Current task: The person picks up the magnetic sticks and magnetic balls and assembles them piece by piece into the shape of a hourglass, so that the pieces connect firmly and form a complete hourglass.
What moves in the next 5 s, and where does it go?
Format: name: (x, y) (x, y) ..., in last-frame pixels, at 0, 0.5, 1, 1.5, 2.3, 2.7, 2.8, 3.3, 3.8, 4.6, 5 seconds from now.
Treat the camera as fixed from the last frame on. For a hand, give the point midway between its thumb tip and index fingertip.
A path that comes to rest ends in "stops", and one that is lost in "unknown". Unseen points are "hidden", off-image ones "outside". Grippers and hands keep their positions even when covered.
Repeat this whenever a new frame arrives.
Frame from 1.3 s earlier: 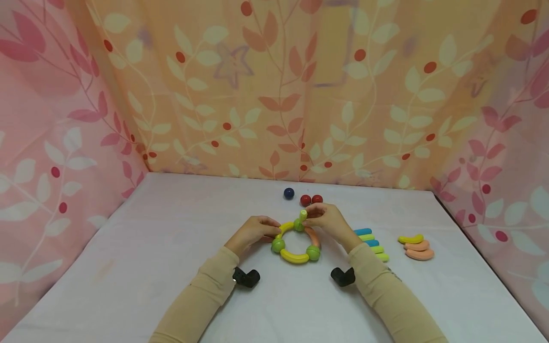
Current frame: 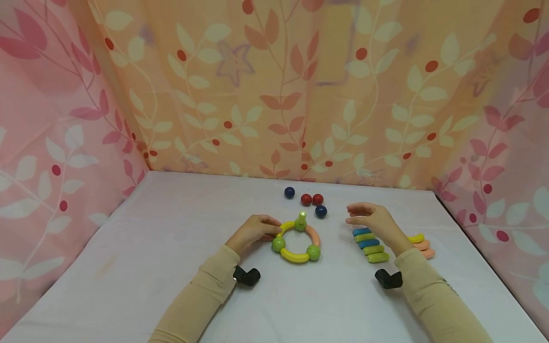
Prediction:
lime green magnetic stick: (302, 219) (302, 219) (302, 219) (302, 219) (302, 219) (302, 219) (302, 219) (302, 219) (302, 219) (294, 223) (288, 223)
blue magnetic stick: (362, 232) (362, 232) (360, 231) (359, 229) (348, 219) (323, 236) (320, 237) (313, 240) (311, 240) (312, 242) (312, 235)
right hand: (346, 213) (362, 223) (363, 228) (359, 229) (348, 222) (322, 236) (318, 237) (311, 240) (310, 240) (312, 248) (315, 244)

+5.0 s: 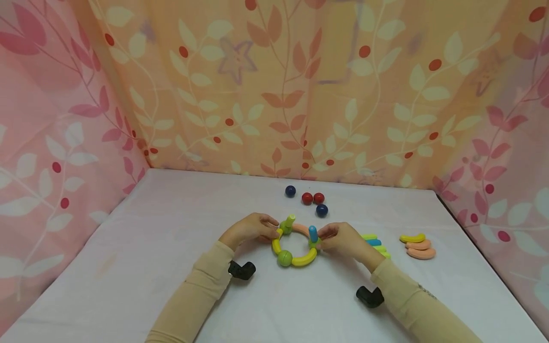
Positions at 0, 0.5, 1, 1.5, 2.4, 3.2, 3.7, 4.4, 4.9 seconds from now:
blue magnetic stick: (313, 234) (314, 226) (313, 225) (313, 225) (313, 225) (313, 225) (313, 225) (313, 223) (309, 224)
lime green magnetic stick: (369, 237) (369, 237) (369, 237) (369, 237) (361, 235) (334, 222) (306, 238) (301, 247) (306, 246)
right hand: (316, 244) (318, 232) (347, 221) (366, 228) (363, 235) (333, 225) (307, 240) (300, 245) (303, 245)

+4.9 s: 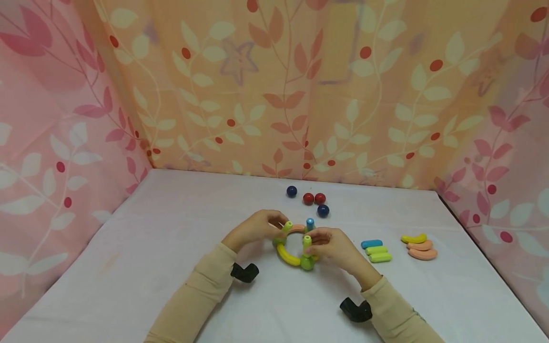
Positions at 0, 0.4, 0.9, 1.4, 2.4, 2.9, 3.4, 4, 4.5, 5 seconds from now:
lime green magnetic stick: (285, 230) (289, 233) (295, 234) (296, 234) (296, 234) (293, 234) stops
dark blue magnetic ball: (323, 211) (323, 211) (323, 211) (323, 211) (323, 211) (323, 211) (323, 211) (318, 210) (305, 213) (301, 220)
left hand: (287, 233) (291, 234) (298, 234) (299, 236) (300, 236) (286, 237) stops
right hand: (304, 245) (314, 234) (310, 234) (310, 235) (309, 234) (317, 247) (330, 212) (320, 208) (307, 212) (302, 218)

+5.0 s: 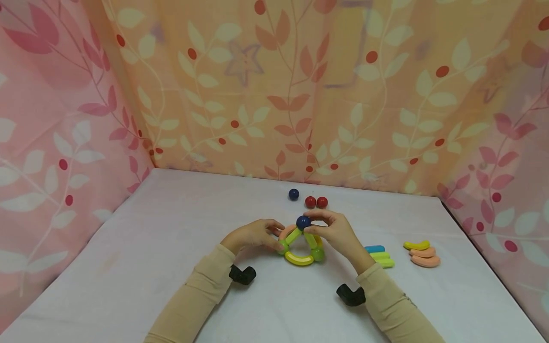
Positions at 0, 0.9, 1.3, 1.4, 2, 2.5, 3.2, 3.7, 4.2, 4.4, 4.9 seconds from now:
lime green magnetic stick: (293, 236) (293, 236) (292, 235) (291, 232) (288, 224) (292, 223) hidden hidden hidden hidden hidden
lime green magnetic stick: (311, 240) (311, 240) (311, 239) (310, 238) (304, 233) (294, 238) stops
left hand: (284, 241) (284, 241) (284, 240) (282, 237) (277, 230) (279, 230) (285, 236) (287, 233) (292, 238) (294, 240) (295, 242)
right hand: (304, 221) (307, 233) (309, 235) (311, 239) (310, 222) (309, 231) (310, 234) (318, 244) (356, 230) (369, 237) (369, 245)

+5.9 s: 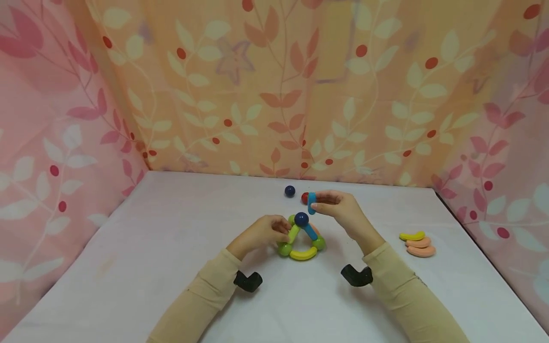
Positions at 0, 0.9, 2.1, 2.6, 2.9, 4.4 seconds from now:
blue magnetic stick: (311, 203) (297, 203) stops
lime green magnetic stick: (377, 249) (377, 249) (377, 249) (377, 249) (374, 248) (317, 207)
right hand: (312, 202) (295, 201) (368, 229) (376, 242) (374, 245) (318, 206)

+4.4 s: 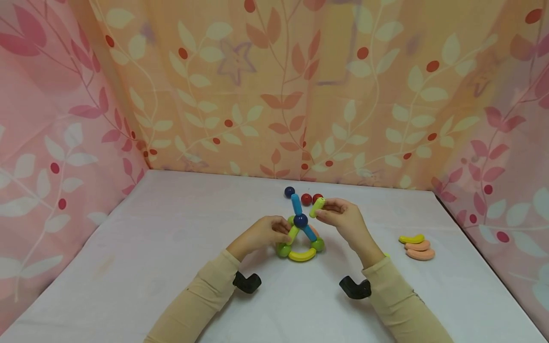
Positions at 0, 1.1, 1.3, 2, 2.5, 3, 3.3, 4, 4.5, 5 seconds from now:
lime green magnetic stick: (292, 234) (292, 234) (292, 234) (292, 236) (298, 240) stops
blue magnetic stick: (297, 204) (293, 205) (294, 205) (295, 206) (294, 211) (294, 211) stops
lime green magnetic stick: (317, 208) (309, 207) (309, 207) (309, 207) (306, 205) (306, 205) stops
lime green magnetic stick: (381, 258) (381, 258) (381, 258) (381, 258) (381, 258) (381, 258) (378, 258) (324, 221) (313, 214) (311, 214)
left hand: (291, 237) (290, 212) (292, 209) (298, 215) (298, 221) (299, 224) (299, 224) (299, 226) (299, 225) (298, 216)
right hand: (318, 208) (310, 207) (310, 208) (315, 240) (320, 235) (366, 248) (376, 260) (325, 220) (312, 214) (309, 215)

